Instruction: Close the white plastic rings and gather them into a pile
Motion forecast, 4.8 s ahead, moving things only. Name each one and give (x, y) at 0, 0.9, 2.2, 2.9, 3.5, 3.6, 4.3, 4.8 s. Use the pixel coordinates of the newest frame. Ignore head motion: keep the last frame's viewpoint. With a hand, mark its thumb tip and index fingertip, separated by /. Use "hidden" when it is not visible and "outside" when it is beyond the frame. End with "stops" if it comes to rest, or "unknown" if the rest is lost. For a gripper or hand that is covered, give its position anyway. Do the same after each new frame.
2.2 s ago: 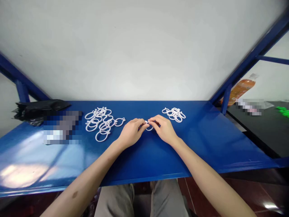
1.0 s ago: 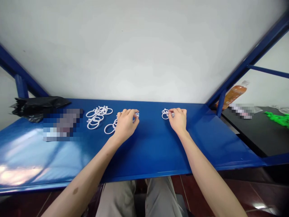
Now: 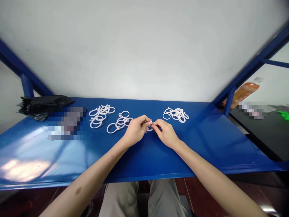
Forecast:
white plastic ring: (149, 126) (173, 119) (172, 121) stops
white plastic ring: (128, 121) hidden (146, 121) (152, 123) (176, 114) (176, 114) hidden hidden
white plastic ring: (125, 115) (125, 115) (125, 115) (125, 115) (125, 115) (128, 115) (140, 114) (154, 121)
left hand: (149, 122)/(150, 124) (131, 118)/(133, 117) (142, 118)/(142, 119) (148, 122)/(153, 118) (131, 115)/(130, 115) (132, 116)/(130, 115) (142, 116)/(143, 117) (152, 123)/(154, 125)
right hand: (153, 125)/(152, 129) (174, 115)/(171, 113) (152, 122)/(152, 118) (155, 123)/(154, 125) (176, 112)/(174, 111) (175, 112)/(173, 110) (167, 113)/(165, 112) (156, 121)/(154, 115)

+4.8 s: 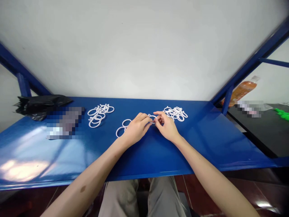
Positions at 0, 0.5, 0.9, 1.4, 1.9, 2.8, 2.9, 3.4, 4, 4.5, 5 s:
white plastic ring: (152, 119) (150, 122) (152, 123) (176, 112) hidden hidden hidden hidden hidden hidden hidden
white plastic ring: hidden hidden hidden hidden (133, 124) (137, 121) (139, 120) (149, 121) (150, 122) (152, 121) (150, 120)
white plastic ring: (121, 132) (121, 132) (121, 132) (123, 133) (131, 133) stops
left hand: (151, 122)/(153, 124) (146, 118)/(148, 121) (146, 120)/(148, 122) (130, 121)/(134, 120) (131, 120)/(134, 121) (135, 117)/(137, 117) (137, 118)/(138, 116) (147, 119)/(148, 117) (148, 124)/(152, 112) (149, 118)/(150, 115) (148, 116)/(149, 113)
right hand: (155, 119)/(153, 114) (152, 121)/(151, 120) (152, 122)/(149, 123) (175, 111)/(171, 109) (180, 115)/(176, 114) (170, 113)/(167, 113) (160, 118)/(158, 117) (152, 121)/(151, 120) (151, 122)/(149, 123) (155, 118)/(153, 118) (153, 119)/(153, 118)

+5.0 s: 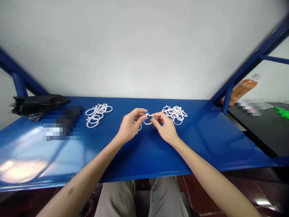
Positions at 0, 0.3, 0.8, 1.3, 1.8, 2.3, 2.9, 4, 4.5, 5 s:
white plastic ring: (148, 119) (149, 123) (149, 124) (160, 117) (184, 114) hidden hidden hidden hidden hidden
left hand: (147, 116)/(147, 112) (148, 119)/(149, 119) (148, 119)/(149, 121) (137, 123)/(143, 118) (136, 122)/(140, 121) (134, 120)/(138, 119) (129, 110)/(128, 107) (134, 126)/(136, 125) (135, 126)/(136, 127) (136, 122)/(137, 120)
right hand: (152, 119)/(152, 117) (152, 120)/(150, 120) (152, 121)/(150, 122) (163, 113)/(160, 111) (188, 113)/(186, 112) (187, 114)/(185, 112) (186, 111)/(184, 109) (148, 126)/(144, 123) (144, 130)/(145, 129) (144, 129)/(143, 126)

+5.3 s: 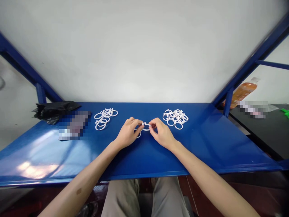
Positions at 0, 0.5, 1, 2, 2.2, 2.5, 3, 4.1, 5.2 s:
white plastic ring: (146, 127) (144, 128) (155, 124) (184, 119) (184, 119) hidden hidden hidden hidden
white plastic ring: (137, 134) (137, 134) (137, 133) (136, 131) (136, 131) (136, 131) (145, 130) (144, 132) (175, 109)
left hand: (143, 126)/(143, 126) (141, 125)/(144, 128) (144, 127)/(145, 124) (136, 125)/(140, 123) (133, 128)/(140, 124) (137, 127)/(140, 127) (144, 127)/(144, 124) (145, 129)/(142, 131) (119, 119)/(119, 116)
right hand: (151, 127)/(148, 125) (147, 130)/(144, 131) (157, 120)/(154, 120) (188, 119)/(184, 117) (188, 120)/(185, 116) (189, 115)/(185, 113) (148, 130)/(147, 123) (147, 131)/(145, 134) (177, 108)/(175, 107)

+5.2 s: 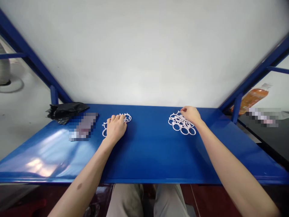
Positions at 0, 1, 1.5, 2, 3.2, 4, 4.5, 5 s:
white plastic ring: (181, 113) (177, 114) (175, 114) (175, 114) (175, 114) hidden hidden hidden
white plastic ring: hidden (125, 118) (144, 130) (146, 129) (151, 128) (182, 114) hidden hidden
white plastic ring: (128, 118) (128, 118) (128, 118) (128, 118) (128, 118) (132, 121) (138, 122) (147, 128)
left hand: (125, 122)/(125, 119) (125, 118)/(126, 115) (144, 127)/(141, 128) (144, 126)/(146, 125) (145, 127)/(146, 122) (137, 124)/(137, 124) (143, 125)/(143, 126) (147, 127)/(147, 126)
right hand: (183, 112)/(181, 112) (181, 110)/(180, 111) (147, 129)/(147, 128) (149, 128)/(149, 128) (153, 127)/(150, 126) (182, 112)/(182, 113) (162, 120)/(161, 119) (154, 128)/(153, 122)

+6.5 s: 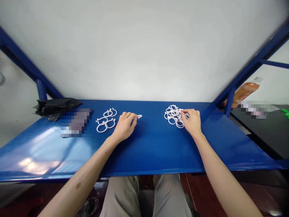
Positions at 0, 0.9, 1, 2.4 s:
white plastic ring: (138, 117) (148, 119) (148, 120) hidden
white plastic ring: (112, 113) (112, 113) (112, 113) (147, 116)
left hand: (136, 119)/(138, 120) (148, 115)/(149, 116) (148, 116)/(149, 117) (147, 119)/(148, 114)
right hand: (183, 113)/(182, 112) (152, 119)/(151, 120) (152, 119)/(151, 121) (165, 113)/(163, 113)

